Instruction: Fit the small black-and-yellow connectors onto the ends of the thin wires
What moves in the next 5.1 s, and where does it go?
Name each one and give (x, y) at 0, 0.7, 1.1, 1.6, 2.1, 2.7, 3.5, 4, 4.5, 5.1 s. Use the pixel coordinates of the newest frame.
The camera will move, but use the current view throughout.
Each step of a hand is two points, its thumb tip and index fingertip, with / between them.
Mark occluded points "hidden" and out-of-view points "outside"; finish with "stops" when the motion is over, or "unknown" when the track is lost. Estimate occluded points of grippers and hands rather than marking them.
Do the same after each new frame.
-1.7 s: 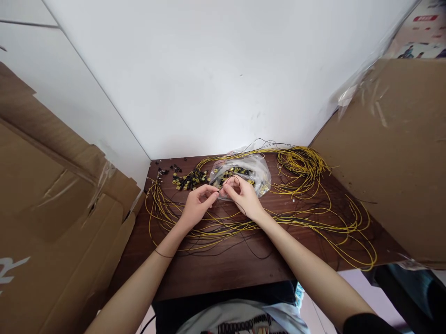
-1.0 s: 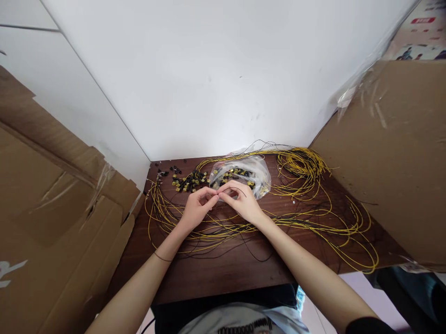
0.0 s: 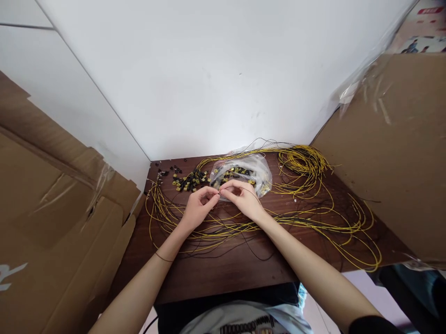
thin black wire: (231, 221) (246, 216) (251, 216) (252, 216) (236, 224) (233, 225) stops
right hand: (222, 191)/(221, 190) (224, 188)/(224, 188) (223, 188)/(223, 189) (223, 190)/(224, 189) (224, 190)/(219, 193) (222, 189)/(221, 197) (228, 181)/(227, 189) (225, 184)/(222, 187) (221, 192)/(220, 192) (229, 182)/(230, 183)

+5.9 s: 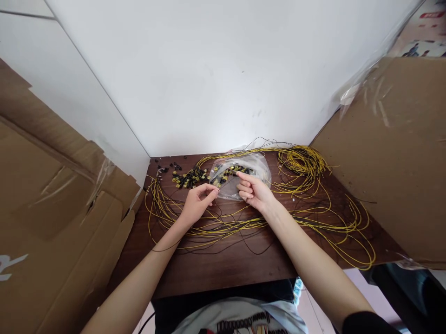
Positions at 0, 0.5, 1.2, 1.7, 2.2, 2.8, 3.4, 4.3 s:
right hand: (238, 173)/(244, 178) (234, 177)/(234, 178) (220, 193)/(220, 190) (223, 187)/(223, 189) (227, 180)/(230, 183) (224, 183)/(226, 185) stops

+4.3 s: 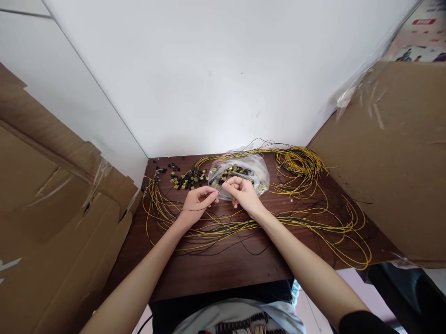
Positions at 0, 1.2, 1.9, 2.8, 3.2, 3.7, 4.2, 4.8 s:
right hand: (223, 184)/(226, 188) (220, 189)/(221, 187) (221, 188)/(222, 187) (220, 190)/(222, 191) (220, 190)/(221, 188) (220, 191)/(222, 190) (213, 202)/(215, 194) (213, 205)/(210, 196)

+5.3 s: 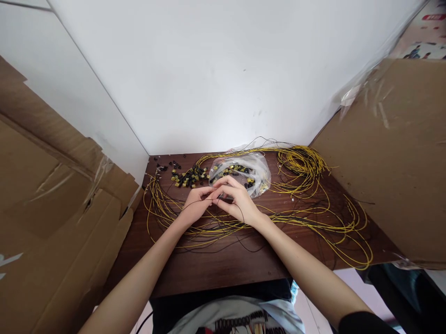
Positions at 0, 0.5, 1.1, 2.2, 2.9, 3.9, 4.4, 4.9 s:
right hand: (216, 200)/(213, 200) (216, 201)/(215, 201) (217, 200)/(216, 200) (222, 191)/(219, 190) (223, 189)/(222, 192) (234, 176)/(233, 180) (225, 191)/(222, 191) (227, 187)/(224, 189)

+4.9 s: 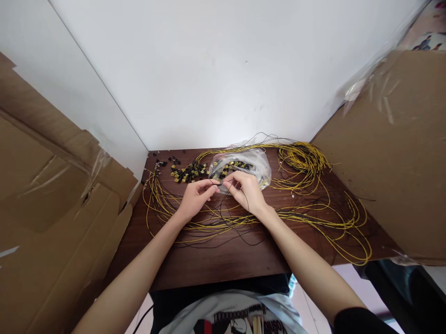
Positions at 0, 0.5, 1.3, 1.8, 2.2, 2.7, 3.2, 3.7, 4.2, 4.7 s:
right hand: (227, 183)/(224, 184) (233, 174)/(231, 177) (240, 168)/(237, 171) (245, 166)/(243, 166) (251, 162)/(249, 163) (260, 157)/(259, 159) (237, 170)/(236, 169) (225, 186)/(221, 186) (225, 183)/(223, 187) (236, 172)/(233, 174)

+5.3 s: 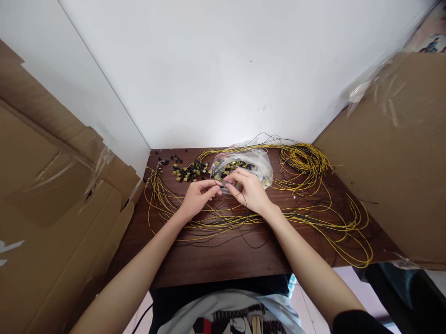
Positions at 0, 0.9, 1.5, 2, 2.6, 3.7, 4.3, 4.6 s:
small black connector: (221, 186) (221, 184) (219, 183) (212, 177) (215, 179) (213, 186) (210, 189) (210, 189)
left hand: (220, 187)/(223, 187) (221, 188)/(222, 184) (218, 186)/(220, 183) (210, 179)/(212, 174) (214, 180)/(215, 177) (214, 181)/(216, 181) (195, 170)/(196, 168) (195, 170)/(195, 168)
right hand: (228, 185)/(224, 183) (228, 182)/(230, 185) (240, 171)/(247, 156) (288, 165)/(300, 151) (293, 154)/(291, 148) (217, 190)/(220, 193) (215, 197)/(220, 200) (216, 196)/(223, 199)

